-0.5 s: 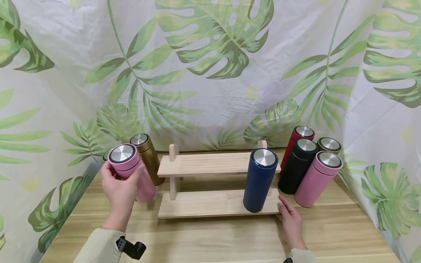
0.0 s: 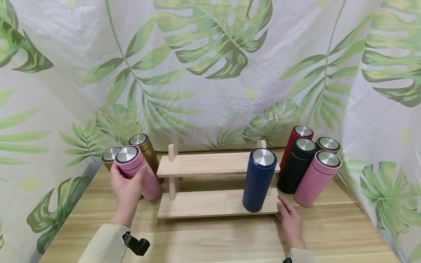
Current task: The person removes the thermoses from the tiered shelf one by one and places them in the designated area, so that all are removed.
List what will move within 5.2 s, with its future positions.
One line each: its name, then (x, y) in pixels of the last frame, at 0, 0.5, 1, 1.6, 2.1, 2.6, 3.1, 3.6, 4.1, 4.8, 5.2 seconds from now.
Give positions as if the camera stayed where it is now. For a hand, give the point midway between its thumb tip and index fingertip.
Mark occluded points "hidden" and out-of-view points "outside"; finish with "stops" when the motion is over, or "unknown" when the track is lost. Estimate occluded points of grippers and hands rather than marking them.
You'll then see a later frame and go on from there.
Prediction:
navy blue thermos with silver lid: (259, 180) (259, 180) (259, 180) (259, 180) (259, 180) (259, 180) (259, 180) (259, 180) (259, 179) (257, 182) (247, 182)
left hand: (128, 161) (134, 162) (137, 163) (137, 162) (136, 139) (177, 136) (224, 151) (248, 161) (253, 166) (252, 167) (242, 169)

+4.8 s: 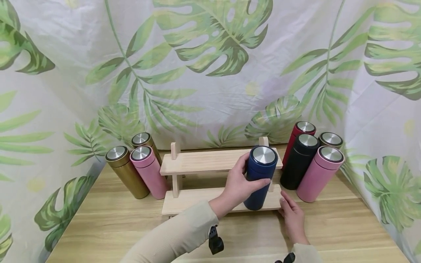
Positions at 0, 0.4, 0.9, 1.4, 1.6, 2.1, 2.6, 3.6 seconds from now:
navy blue thermos with silver lid: (259, 178) (249, 179) (223, 181) (192, 182) (177, 187) (131, 196) (121, 199) (128, 194)
left hand: (254, 164) (244, 165) (216, 166) (182, 169) (164, 173) (117, 185) (108, 189) (115, 180)

